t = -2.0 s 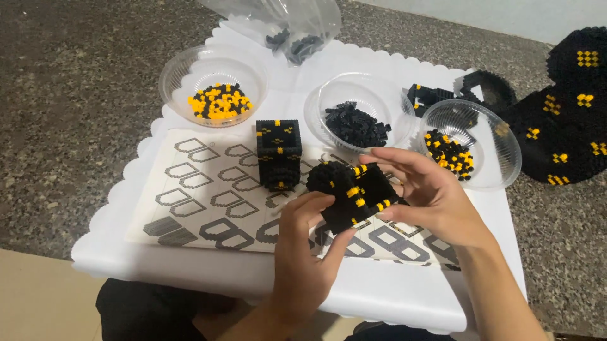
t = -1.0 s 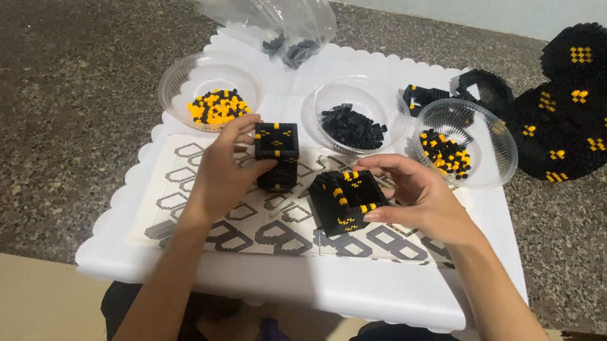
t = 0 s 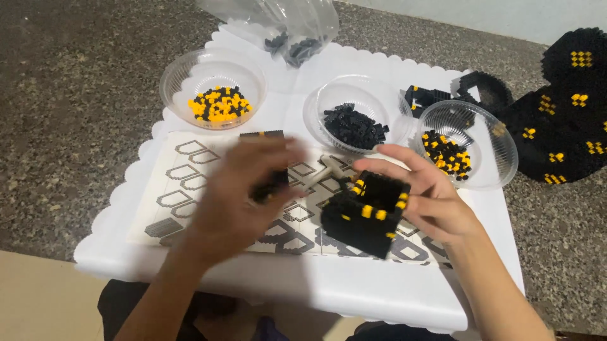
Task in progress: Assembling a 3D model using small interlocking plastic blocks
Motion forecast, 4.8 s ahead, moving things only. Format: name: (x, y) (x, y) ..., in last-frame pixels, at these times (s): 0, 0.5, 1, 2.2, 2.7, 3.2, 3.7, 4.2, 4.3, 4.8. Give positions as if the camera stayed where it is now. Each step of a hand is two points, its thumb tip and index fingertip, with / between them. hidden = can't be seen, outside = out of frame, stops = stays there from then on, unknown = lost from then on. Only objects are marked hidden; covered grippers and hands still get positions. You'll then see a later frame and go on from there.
black and yellow hollow block model with paired yellow rim marks: (366, 213) (379, 209) (375, 210) (392, 201) (395, 200) (398, 196) (398, 195) (396, 193) (393, 193) (389, 194)
left hand: (304, 193)/(301, 154) (357, 227)/(354, 213) (354, 230)/(354, 215) (376, 215)/(369, 207) (364, 208)/(364, 201) (364, 202)/(370, 189) (366, 201)/(369, 194) (365, 197)/(374, 180) (370, 192)/(372, 185) (361, 192)/(376, 175)
right hand: (406, 204)/(380, 150) (416, 217)/(362, 159) (395, 233)/(362, 169) (404, 186)/(375, 160) (399, 181)/(377, 155) (399, 174)/(384, 150) (394, 177)/(382, 150) (395, 170)/(385, 146) (390, 174)/(382, 147) (380, 178)/(375, 149)

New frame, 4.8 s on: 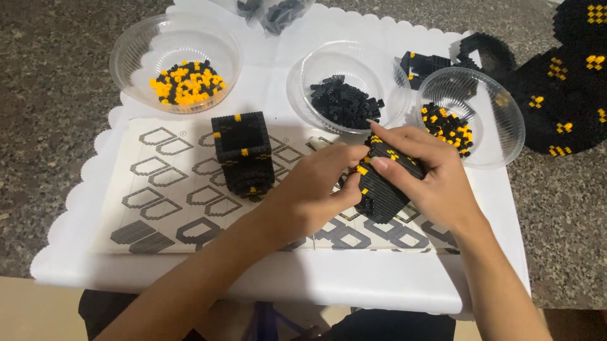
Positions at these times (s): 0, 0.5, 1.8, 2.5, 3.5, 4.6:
left hand: (355, 179)/(372, 159) (356, 179)/(347, 187) (358, 174)/(375, 153) (356, 186)/(359, 184) (357, 185)/(359, 179) (359, 170)/(351, 181)
right hand: (376, 162)/(370, 128) (375, 165)/(364, 134) (386, 154)/(375, 129) (379, 164)/(363, 143) (390, 150)/(366, 144) (421, 151)/(376, 132)

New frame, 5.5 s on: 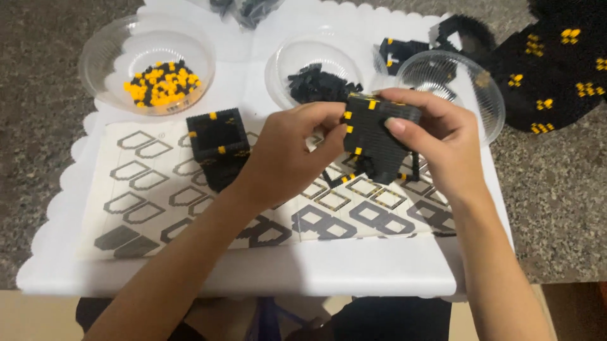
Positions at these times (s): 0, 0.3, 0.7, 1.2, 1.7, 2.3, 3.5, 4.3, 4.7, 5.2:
black and yellow hollow block model with paired yellow rim marks: (379, 137) (374, 141) (379, 150) (394, 150) (385, 148) (376, 150) (375, 155) (372, 156) (368, 155) (371, 159)
left hand: (345, 129)/(359, 119) (336, 145)/(334, 147) (398, 195)/(374, 137) (382, 172)/(370, 137) (345, 145)/(359, 105) (339, 154)/(348, 119) (338, 149)/(358, 113) (337, 150)/(355, 118) (335, 151)/(352, 113) (337, 153)/(354, 124)
right hand: (390, 123)/(387, 99) (386, 134)/(375, 107) (424, 133)/(372, 96) (438, 102)/(375, 85) (396, 121)/(387, 110) (374, 122)/(376, 114) (377, 120)/(371, 120) (374, 122)/(367, 121) (368, 124)/(367, 117) (372, 125)/(364, 123)

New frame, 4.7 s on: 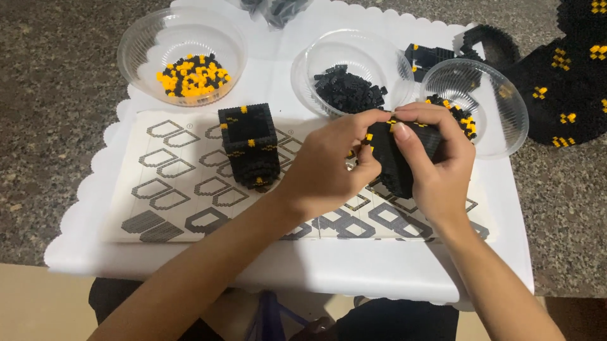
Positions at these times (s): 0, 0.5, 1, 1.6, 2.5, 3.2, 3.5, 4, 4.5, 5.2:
left hand: (363, 151)/(385, 115) (368, 152)/(388, 125) (366, 153)/(388, 124) (364, 151)/(388, 122) (363, 156)/(382, 130) (360, 142)/(385, 131) (371, 136)/(392, 114) (380, 146)/(388, 116) (374, 143)/(367, 135) (361, 142)/(348, 137)
right hand: (400, 126)/(399, 119) (405, 127)/(395, 125) (406, 129)/(399, 122) (404, 128)/(398, 123) (395, 132)/(393, 126) (401, 134)/(395, 126) (431, 123)/(403, 121) (423, 108)/(389, 107) (432, 100)/(380, 105) (420, 104)/(373, 117)

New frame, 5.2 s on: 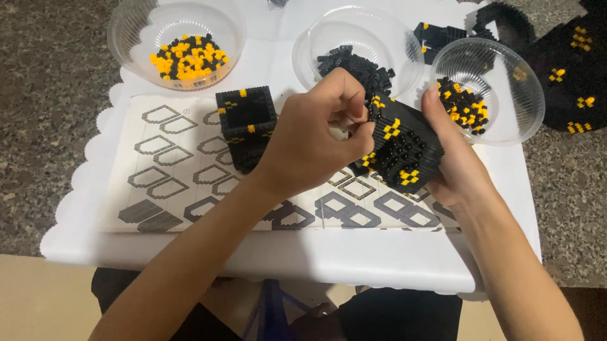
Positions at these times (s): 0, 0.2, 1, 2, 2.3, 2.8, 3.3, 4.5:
left hand: (368, 127)/(355, 121) (365, 123)/(358, 116) (364, 134)/(354, 121) (372, 133)/(367, 110) (369, 129)/(358, 111) (371, 124)/(368, 103) (366, 131)/(362, 113) (365, 137)/(361, 120)

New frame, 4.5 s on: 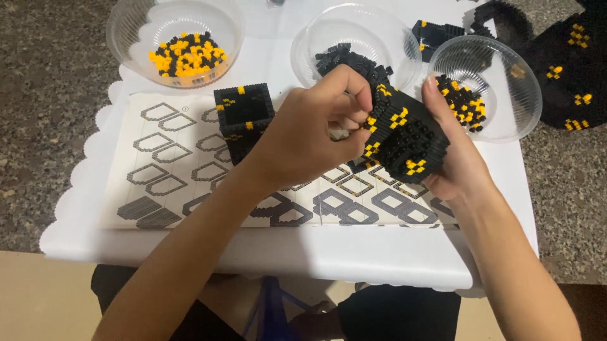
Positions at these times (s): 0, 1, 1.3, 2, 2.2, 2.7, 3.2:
black and yellow hollow block model with paired yellow rim marks: (405, 133) (404, 126) (402, 127) (408, 127) (408, 124) (416, 115) (399, 96)
left hand: (362, 133)/(359, 116) (359, 130)/(370, 115) (353, 135)/(371, 119) (369, 133)/(375, 122) (365, 127)/(377, 123) (371, 116)/(366, 129) (351, 102)/(354, 75)
right hand: (429, 78)/(385, 101) (434, 78)/(400, 89) (429, 81)/(400, 85) (432, 84)/(409, 89) (438, 82)/(400, 86) (483, 64)/(382, 79) (415, 138)/(414, 55)

